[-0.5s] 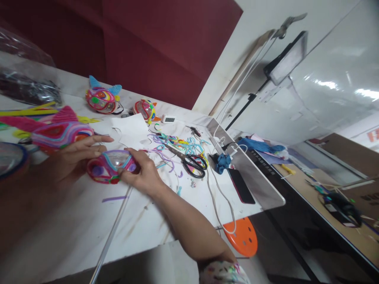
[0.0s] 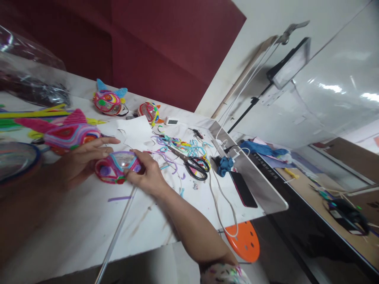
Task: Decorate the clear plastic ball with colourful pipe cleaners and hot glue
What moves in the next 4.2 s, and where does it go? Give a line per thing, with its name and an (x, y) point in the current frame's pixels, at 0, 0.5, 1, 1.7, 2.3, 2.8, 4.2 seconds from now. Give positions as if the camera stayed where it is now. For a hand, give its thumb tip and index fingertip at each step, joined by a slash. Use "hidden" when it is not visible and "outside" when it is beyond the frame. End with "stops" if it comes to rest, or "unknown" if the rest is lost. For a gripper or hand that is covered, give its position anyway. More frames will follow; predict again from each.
clear plastic ball decorated with pink and purple pipe cleaners: (117, 166) (118, 169) (114, 172) stops
right hand: (122, 175)/(128, 151) (126, 174)/(128, 153) (126, 175)/(124, 156) stops

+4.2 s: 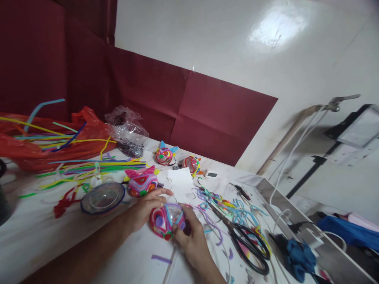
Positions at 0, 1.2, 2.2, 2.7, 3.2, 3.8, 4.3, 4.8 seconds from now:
clear plastic ball decorated with pink and purple pipe cleaners: (166, 220) (167, 220) (168, 219) (169, 218) (172, 217) (172, 209) stops
white hot glue gun: (176, 245) (176, 245) (176, 245) (176, 245) (176, 245) (176, 245) (185, 230) (195, 228)
left hand: (166, 206)/(171, 196) (166, 206)/(172, 196) (168, 205)/(172, 195) (168, 202)/(172, 194) (170, 205)/(174, 195) (169, 200)/(172, 190) stops
right hand: (176, 226)/(176, 206) (175, 226)/(176, 205) (174, 226)/(177, 205) (181, 218)/(180, 203) (185, 212)/(186, 200) (204, 264)/(191, 251) (200, 256)/(193, 237) unknown

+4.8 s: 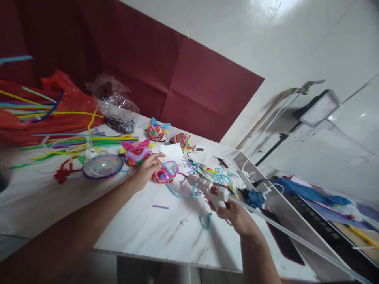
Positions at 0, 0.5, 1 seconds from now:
white hot glue gun: (186, 183) (198, 177) (202, 177)
left hand: (163, 167)/(165, 158) (168, 169)/(169, 160) (170, 170)/(171, 163)

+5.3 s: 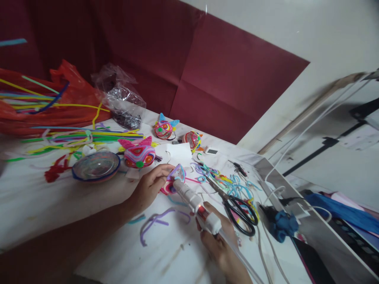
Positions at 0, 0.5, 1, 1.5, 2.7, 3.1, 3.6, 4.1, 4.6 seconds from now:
clear plastic ball decorated with pink and purple pipe cleaners: (174, 178) (173, 179) (173, 178) (173, 179) (169, 173) (168, 170) (169, 172) (172, 174) (174, 175)
white hot glue gun: (195, 205) (196, 205) (196, 205) (197, 206) (201, 227) (179, 216) (175, 215) stops
left hand: (168, 179)/(174, 170) (167, 179)/(175, 169) (166, 179)/(174, 169) (166, 179)/(174, 169) (162, 173)/(168, 160) (161, 170)/(167, 157) (163, 172)/(169, 159) (165, 175)/(172, 163) (166, 178)/(174, 164)
right hand: (202, 226)/(194, 222) (202, 227)/(195, 222) (199, 221)/(193, 221) (202, 227)/(198, 225) (208, 243)/(201, 242) (196, 238)/(180, 217) (188, 192)/(184, 190) (176, 176)/(177, 176) (177, 176)/(175, 178)

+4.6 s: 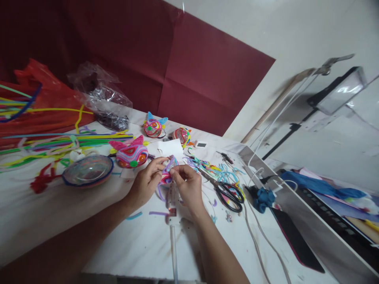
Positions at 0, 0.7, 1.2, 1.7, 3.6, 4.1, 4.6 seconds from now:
clear plastic ball decorated with pink and purple pipe cleaners: (168, 170) (168, 173) (165, 172) (166, 172) (165, 177) stops
large black-handled scissors: (222, 190) (222, 190) (222, 190) (222, 190) (236, 201) (238, 219) hidden
left hand: (161, 173)/(167, 160) (162, 174)/(167, 162) (168, 178)/(167, 163) (167, 179)/(166, 164) (169, 174)/(159, 161) (168, 172)/(159, 162) (165, 173)/(158, 162)
right hand: (171, 170)/(170, 173) (170, 173)/(172, 174) (170, 173)/(176, 170) (172, 176)/(179, 169) (247, 221)/(247, 206) (234, 235)/(242, 215) unknown

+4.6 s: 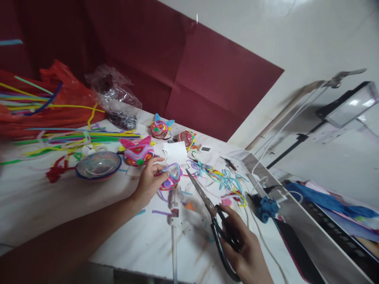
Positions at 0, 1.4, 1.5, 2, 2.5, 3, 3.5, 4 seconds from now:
large black-handled scissors: hidden (212, 194) (212, 194) (210, 193) (209, 195) (208, 197) (207, 200) (206, 199)
left hand: (170, 173)/(164, 162) (170, 182)/(172, 164) (170, 183)/(172, 164) (170, 182)/(171, 163) (171, 183)/(171, 163) (171, 183)/(169, 161) stops

